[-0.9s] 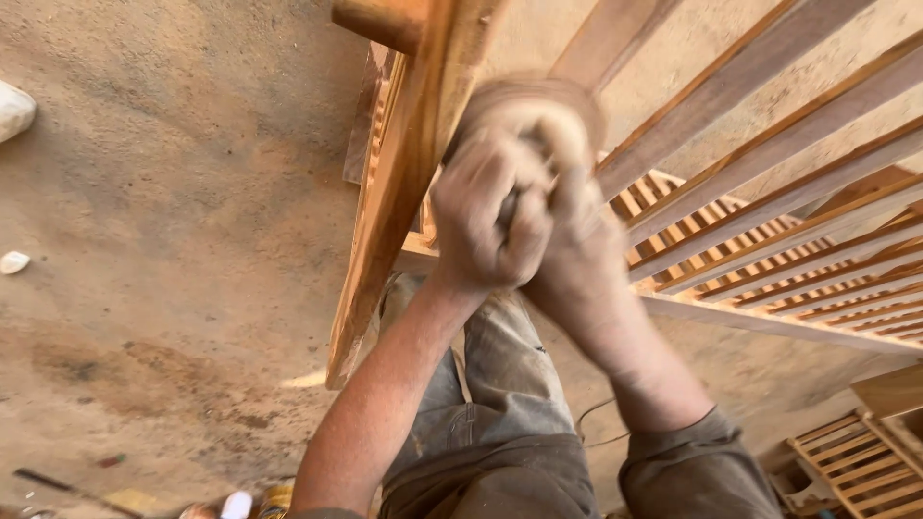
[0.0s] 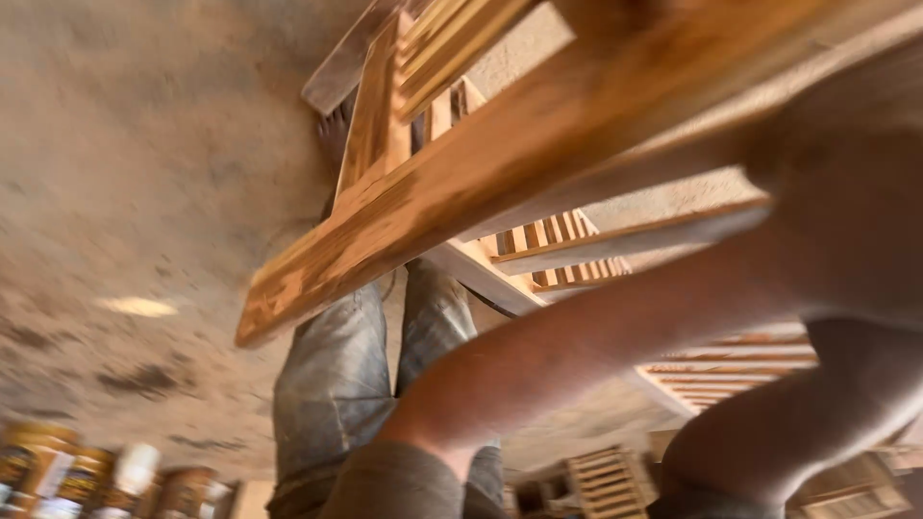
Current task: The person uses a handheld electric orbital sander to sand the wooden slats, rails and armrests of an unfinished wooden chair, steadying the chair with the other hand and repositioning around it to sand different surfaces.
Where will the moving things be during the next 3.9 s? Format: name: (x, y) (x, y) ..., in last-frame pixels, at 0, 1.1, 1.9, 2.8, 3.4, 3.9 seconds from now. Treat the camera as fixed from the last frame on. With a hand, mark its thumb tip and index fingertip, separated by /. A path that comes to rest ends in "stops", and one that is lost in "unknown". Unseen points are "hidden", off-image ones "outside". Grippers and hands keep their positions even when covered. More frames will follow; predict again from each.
orange and grey orbital sander: hidden (820, 167) (572, 264) (671, 215) (537, 265) (548, 251)
left hand: outside outside (580, 296)/(572, 280) (730, 269)/(742, 249) (537, 284)/(534, 273) (559, 287)/(548, 280)
right hand: (883, 204)/(904, 165) outside (546, 279)/(573, 242) (787, 236)/(758, 206) (508, 268)/(542, 229) (524, 275)/(568, 237)

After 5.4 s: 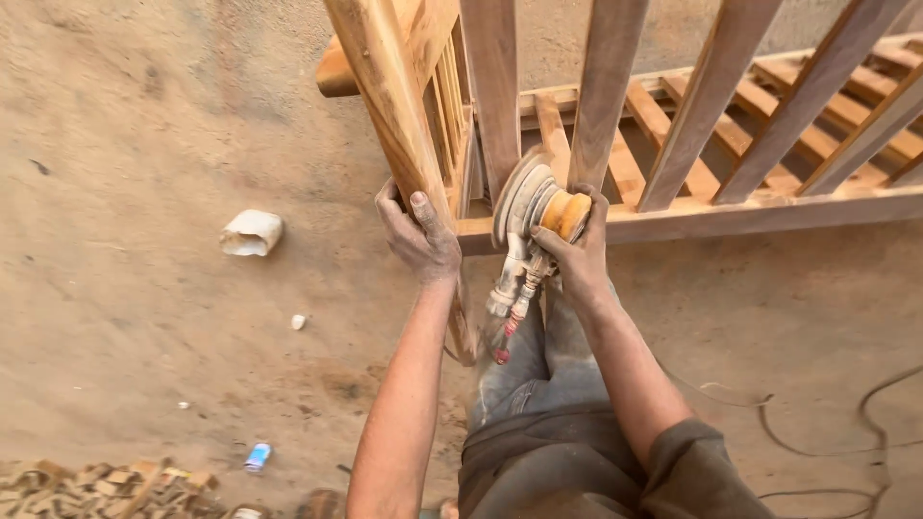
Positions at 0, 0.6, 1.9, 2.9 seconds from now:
orange and grey orbital sander: (542, 208) outside (491, 203) (531, 73)
left hand: (417, 193)/(400, 176) (410, 186)/(395, 170) (397, 180)/(382, 161) (401, 173)/(380, 154)
right hand: (537, 231)/(575, 187) (484, 40)/outside (484, 230)/(478, 212) (551, 121)/outside

